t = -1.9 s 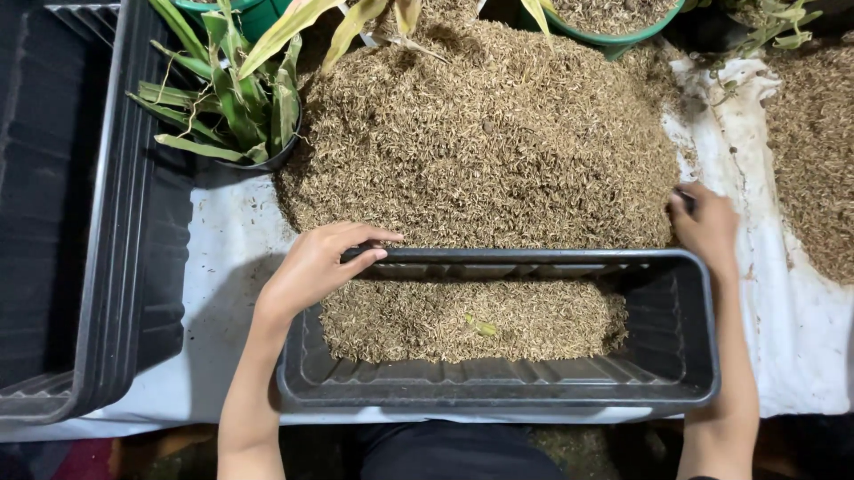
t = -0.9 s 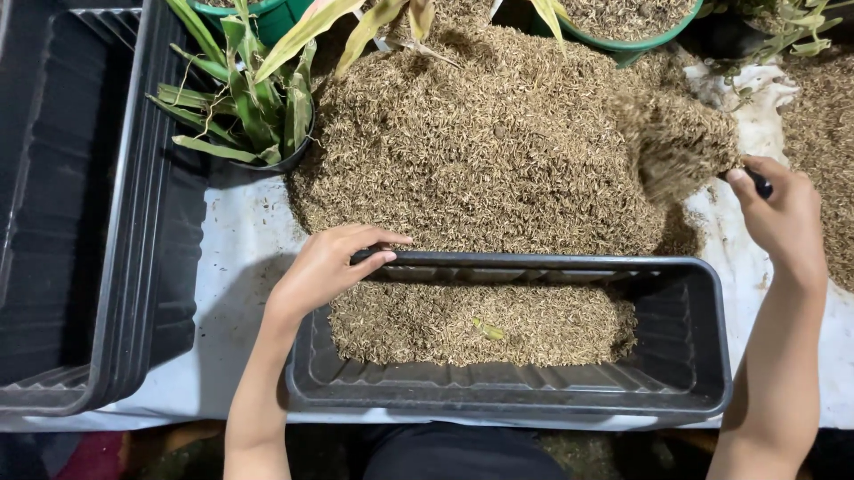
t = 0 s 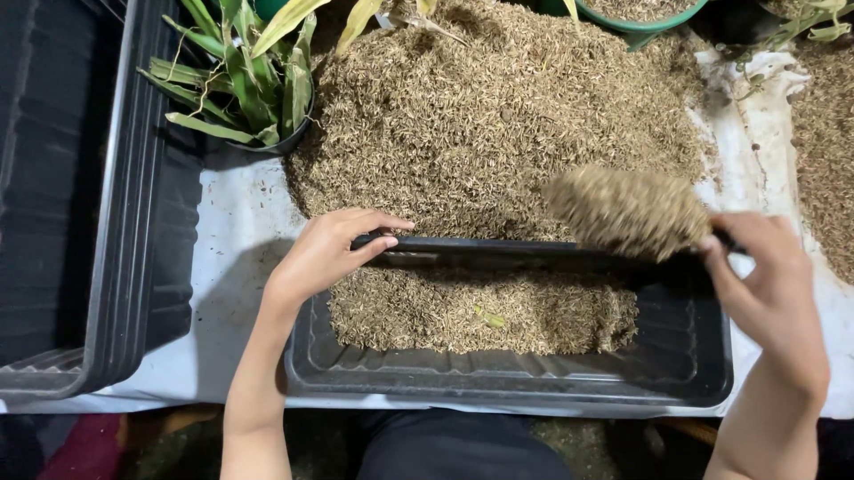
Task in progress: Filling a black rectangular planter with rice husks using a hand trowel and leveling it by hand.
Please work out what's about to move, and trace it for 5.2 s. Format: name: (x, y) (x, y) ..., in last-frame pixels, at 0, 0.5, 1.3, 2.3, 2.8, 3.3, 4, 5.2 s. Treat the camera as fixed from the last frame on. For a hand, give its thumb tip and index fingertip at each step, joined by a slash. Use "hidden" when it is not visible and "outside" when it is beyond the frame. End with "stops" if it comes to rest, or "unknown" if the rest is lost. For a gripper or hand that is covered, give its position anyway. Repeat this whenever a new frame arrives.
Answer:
black hand trowel: (667, 224) (592, 301) (684, 279) (728, 81) (715, 106) (706, 124) (707, 108) (626, 304)
right hand: (708, 241)/(708, 225) (633, 317)/(626, 292) (752, 305)/(753, 276) (725, 85)/(742, 82) (708, 110)/(717, 102) (716, 130)/(719, 119) (748, 124)/(745, 114) (685, 331)/(678, 289)

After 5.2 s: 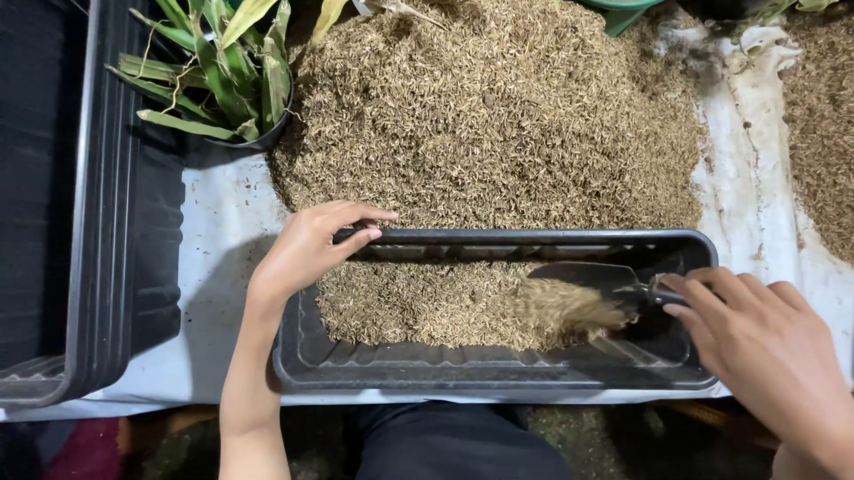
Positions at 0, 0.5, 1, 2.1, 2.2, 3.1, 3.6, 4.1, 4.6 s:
black hand trowel: (617, 291) (660, 301) (795, 199) (701, 125) (702, 121) (712, 109) (708, 111) (631, 185) (463, 282)
right hand: (676, 316)/(668, 273) (719, 309)/(712, 291) (842, 216)/(835, 213) (719, 142)/(729, 164) (720, 137)/(729, 128) (742, 124)/(746, 141) (747, 126)/(766, 158) (682, 204)/(699, 216) (511, 284)/(498, 270)

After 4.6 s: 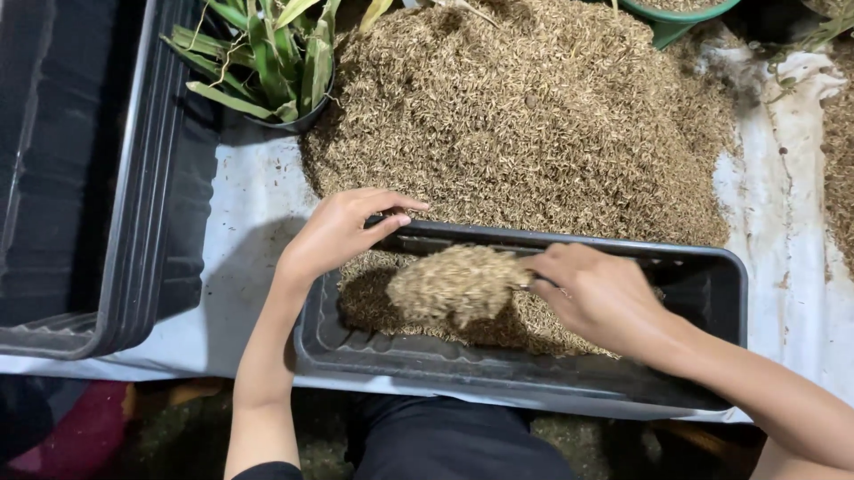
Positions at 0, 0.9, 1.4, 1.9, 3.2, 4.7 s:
black hand trowel: (487, 280) (430, 296) (557, 300) (819, 188) (741, 131) (679, 322)
right hand: (537, 286)/(524, 271) (489, 301)/(458, 285) (625, 320)/(592, 282) outside (774, 151)/(771, 151) (742, 336)/(731, 315)

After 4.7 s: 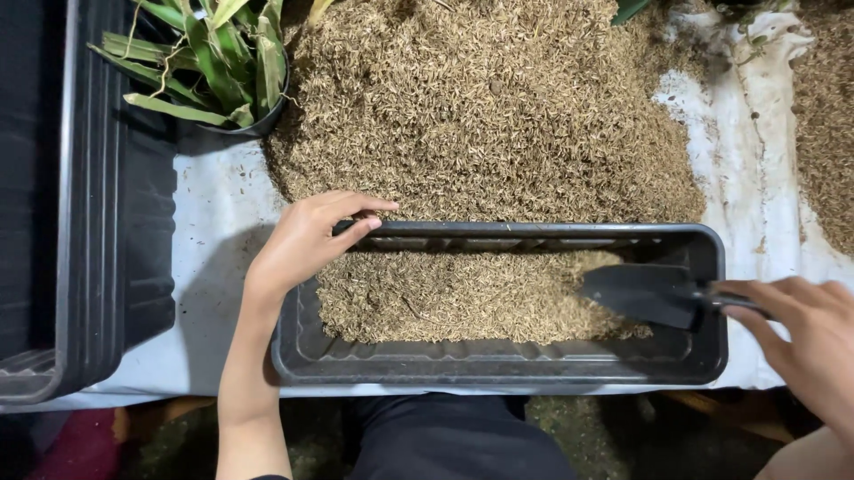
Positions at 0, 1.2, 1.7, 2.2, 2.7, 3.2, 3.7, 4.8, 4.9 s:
black hand trowel: (664, 296) (760, 230) (756, 229) (754, 233) (745, 230) (739, 227) (728, 225) (737, 219) (737, 216)
left hand: (374, 224)/(392, 205) (580, 327)/(619, 286) (609, 354)/(638, 327) (603, 315)/(626, 269) (599, 343)/(636, 318) (541, 319)/(582, 287) (491, 326)/(534, 294) (431, 320)/(447, 265) (427, 320)/(436, 263)
right hand: (727, 306)/(715, 284) (788, 277)/(792, 262) (778, 277)/(779, 263) (774, 279)/(779, 264) (768, 277)/(770, 262) (761, 274)/(765, 260) (752, 267)/(755, 252) (758, 263)/(762, 250) (761, 265)/(766, 248)

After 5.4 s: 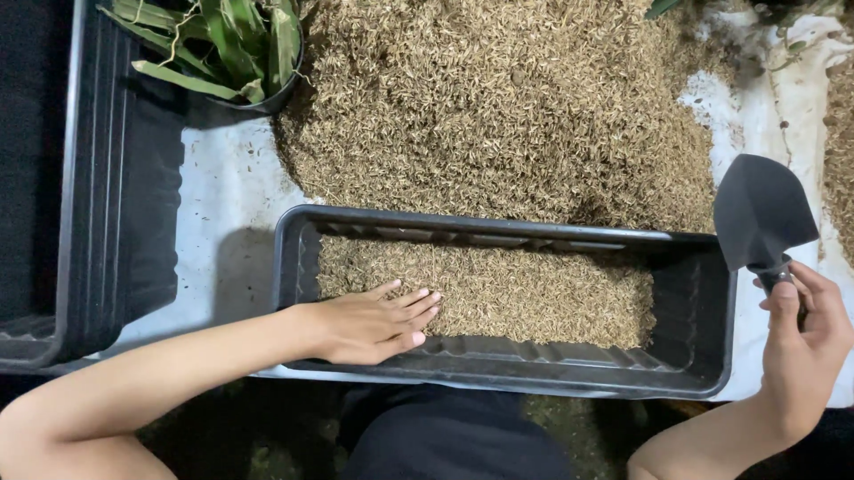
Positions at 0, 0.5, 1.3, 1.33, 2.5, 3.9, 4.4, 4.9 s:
black hand trowel: (767, 231) (759, 225) (760, 230) (762, 230) (770, 195) (759, 109) (606, 209) (443, 270)
left hand: (421, 342)/(440, 310) (401, 312)/(391, 258) (375, 312)/(337, 255) (377, 311)/(336, 266) (344, 281)/(365, 258) (348, 205)/(372, 192) (397, 203)/(409, 202) (389, 201)/(402, 202)
right hand: (784, 281)/(791, 266) (781, 279)/(789, 263) (782, 283)/(786, 267) (781, 283)/(786, 268) (800, 228)/(805, 219) (791, 129)/(774, 159) (653, 223)/(659, 228) (486, 273)/(486, 262)

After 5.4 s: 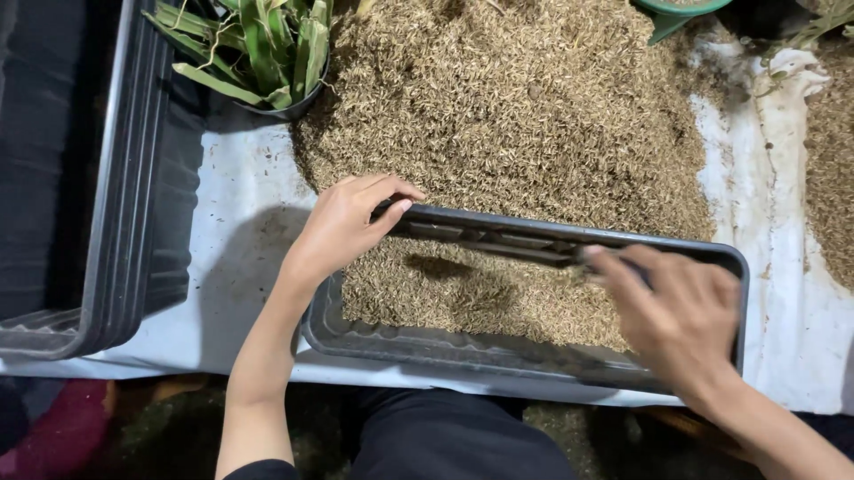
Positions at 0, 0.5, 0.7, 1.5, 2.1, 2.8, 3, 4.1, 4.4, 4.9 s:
black hand trowel: (560, 253) (760, 155) (700, 140) (704, 136) (733, 122) (699, 177) (631, 252) (764, 209) (692, 201) (693, 178)
right hand: (625, 270)/(595, 249) (788, 186)/(793, 180) (707, 156)/(708, 151) (730, 150)/(721, 146) (769, 136)/(763, 132) (744, 203)/(744, 186) (684, 269)/(677, 250) (793, 247)/(798, 239) (696, 199)/(693, 199) (706, 165)/(707, 160)

